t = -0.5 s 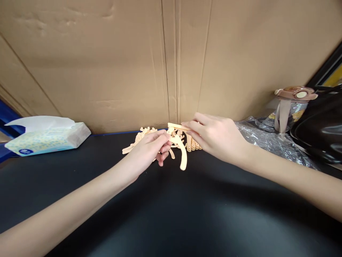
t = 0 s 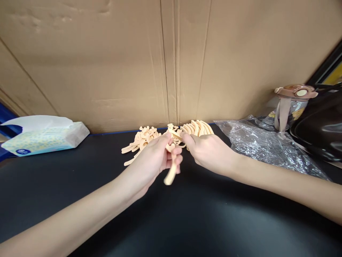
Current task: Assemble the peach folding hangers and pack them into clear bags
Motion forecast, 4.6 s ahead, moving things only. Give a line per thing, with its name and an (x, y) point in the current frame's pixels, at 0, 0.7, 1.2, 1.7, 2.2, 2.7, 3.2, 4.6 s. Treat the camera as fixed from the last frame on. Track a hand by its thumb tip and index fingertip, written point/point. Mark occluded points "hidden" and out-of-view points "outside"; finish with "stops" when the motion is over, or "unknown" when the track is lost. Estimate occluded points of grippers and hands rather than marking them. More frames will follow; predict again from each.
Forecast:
peach notched hanger piece: (173, 164) (157, 147) (159, 150) (163, 164) (163, 164) (163, 164) (163, 164) (163, 199)
left hand: (174, 132)/(173, 144) (155, 132)/(155, 129) (154, 150)/(160, 140) (185, 228)/(185, 185) (180, 227)/(179, 186) (178, 224)/(176, 185) (174, 227)/(173, 185) (168, 205)/(166, 204)
right hand: (195, 143)/(186, 140) (212, 120)/(210, 119) (208, 132)/(202, 134) (193, 209)/(181, 182) (195, 213)/(183, 182) (195, 212)/(182, 183) (194, 212)/(182, 182) (194, 209)/(183, 181)

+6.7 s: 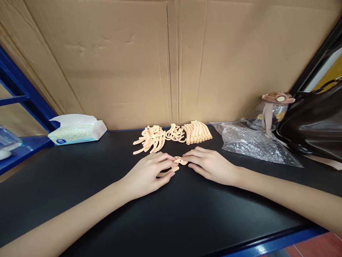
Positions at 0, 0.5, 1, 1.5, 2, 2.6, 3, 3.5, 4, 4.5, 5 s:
peach notched hanger piece: (172, 170) (166, 161) (167, 162) hidden hidden hidden hidden hidden hidden (156, 163) (156, 163)
peach notched hanger piece: (171, 161) (165, 156) (166, 155) hidden hidden hidden hidden hidden hidden (158, 158) (158, 158)
peach curved hanger arm: hidden hidden hidden hidden (206, 125) (206, 120) (191, 146) (191, 157) (186, 160) (199, 157) (199, 157)
peach curved hanger arm: hidden hidden hidden hidden (208, 125) (208, 119) (191, 143) (191, 153) (186, 155) (199, 154) (199, 154)
left hand: (173, 171)/(180, 170) (163, 159)/(164, 161) (167, 161)/(167, 157) (170, 171)/(175, 168) (169, 170)/(174, 169) (169, 170)/(174, 169) (169, 170)/(174, 170) (171, 170)/(176, 169) (170, 169)/(176, 168) (166, 139)/(168, 139) (173, 129)/(175, 132)
right hand: (190, 166)/(181, 162) (190, 167)/(182, 163) (190, 167)/(183, 163) (205, 123)/(205, 123) (196, 124)/(204, 128) (203, 116)/(205, 119) (193, 147)/(188, 145) (193, 157)/(186, 155) (185, 167)/(188, 167) (182, 185)/(190, 185) (184, 179)/(196, 182)

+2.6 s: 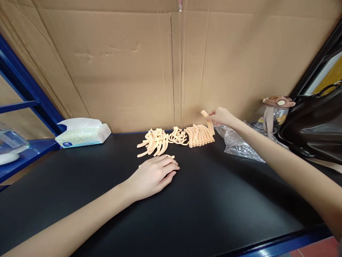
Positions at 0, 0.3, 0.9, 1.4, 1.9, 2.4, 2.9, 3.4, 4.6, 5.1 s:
peach curved hanger arm: (208, 123) (195, 149) (195, 160) (190, 162) (204, 160) stops
peach curved hanger arm: (211, 122) (195, 146) (195, 156) (191, 158) (203, 157) stops
peach hanger hook: hidden hidden hidden hidden hidden (183, 132) (184, 132) (179, 177) (176, 179) (181, 160)
left hand: (175, 172)/(180, 171) (175, 173)/(180, 172) (177, 172)/(181, 172) (176, 172)/(181, 171) (171, 142)/(173, 142) (177, 132)/(180, 135) (183, 128)/(180, 131) (178, 175)/(171, 184) (179, 176)/(176, 177) (183, 177)/(177, 169)
right hand: (206, 120)/(208, 122) (198, 150)/(193, 148) (198, 160)/(191, 158) (191, 169)/(193, 170) (188, 187)/(196, 188) (190, 181)/(201, 184) (190, 181)/(204, 183) (191, 179)/(202, 182) (191, 172)/(186, 170) (191, 167)/(193, 168)

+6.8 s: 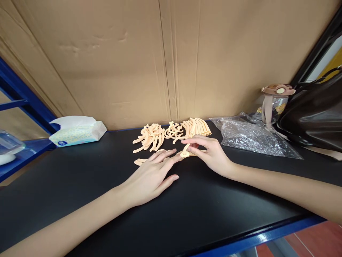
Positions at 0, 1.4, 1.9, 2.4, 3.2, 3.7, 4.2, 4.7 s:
peach curved hanger arm: (181, 158) (185, 183) (171, 174) (170, 174) (167, 175) (164, 177) (165, 176) (161, 179)
left hand: (177, 176)/(182, 159) (177, 183)/(184, 174) (176, 185)/(171, 184) (173, 176)/(173, 178) (173, 176)/(171, 178) (170, 177)/(172, 178) (174, 177)/(172, 180) (171, 176)/(166, 176)

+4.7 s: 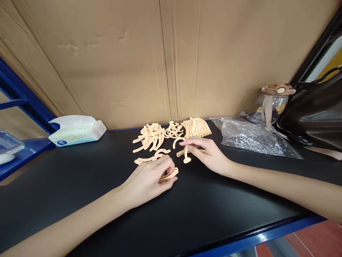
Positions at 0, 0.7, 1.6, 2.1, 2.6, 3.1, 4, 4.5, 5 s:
peach curved hanger arm: (161, 178) (158, 173) (163, 180) (163, 176) (163, 173) (163, 175) (156, 170) (157, 171) (158, 168)
peach hanger hook: (185, 145) (183, 148) (182, 153) (184, 152) (186, 151) (188, 152) (189, 156) (190, 152) (191, 148)
left hand: (171, 175)/(166, 176) (173, 171)/(167, 174) (169, 179)/(170, 183) (168, 176)/(171, 177) (171, 175)/(174, 169) (174, 177)/(174, 169) (170, 173)/(168, 176) (163, 176)/(163, 182) (168, 166)/(165, 170)
right hand: (188, 147)/(180, 147) (183, 156)/(178, 149) (180, 162)/(180, 157) (182, 160)/(181, 151) (183, 159)/(186, 153) (183, 158)/(183, 149) (179, 170)/(180, 168) (180, 161)/(181, 161) (183, 154)/(181, 155)

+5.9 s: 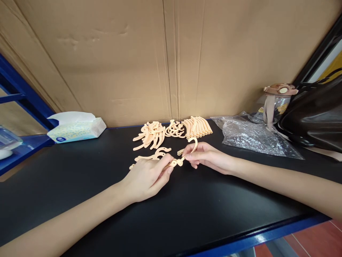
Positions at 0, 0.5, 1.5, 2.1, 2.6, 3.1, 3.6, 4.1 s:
peach curved hanger arm: (160, 168) (161, 169) (171, 170) (171, 169) (173, 169) (170, 173) (161, 179) (154, 184)
peach hanger hook: (193, 149) (187, 149) (183, 148) (184, 147) (185, 148) (185, 149) (181, 148) (181, 151)
left hand: (170, 167)/(169, 170) (170, 169)/(170, 172) (179, 168)/(175, 177) (179, 168)/(172, 177) (180, 167)/(174, 177) (182, 167)/(182, 171) (179, 166)/(179, 165) (178, 170)/(176, 172)
right hand: (185, 158)/(185, 159) (183, 158)/(183, 156) (182, 155)/(178, 148) (182, 155)/(180, 148) (181, 156)/(183, 151) (181, 159)/(180, 141) (182, 156)/(178, 141) (187, 154)/(184, 151)

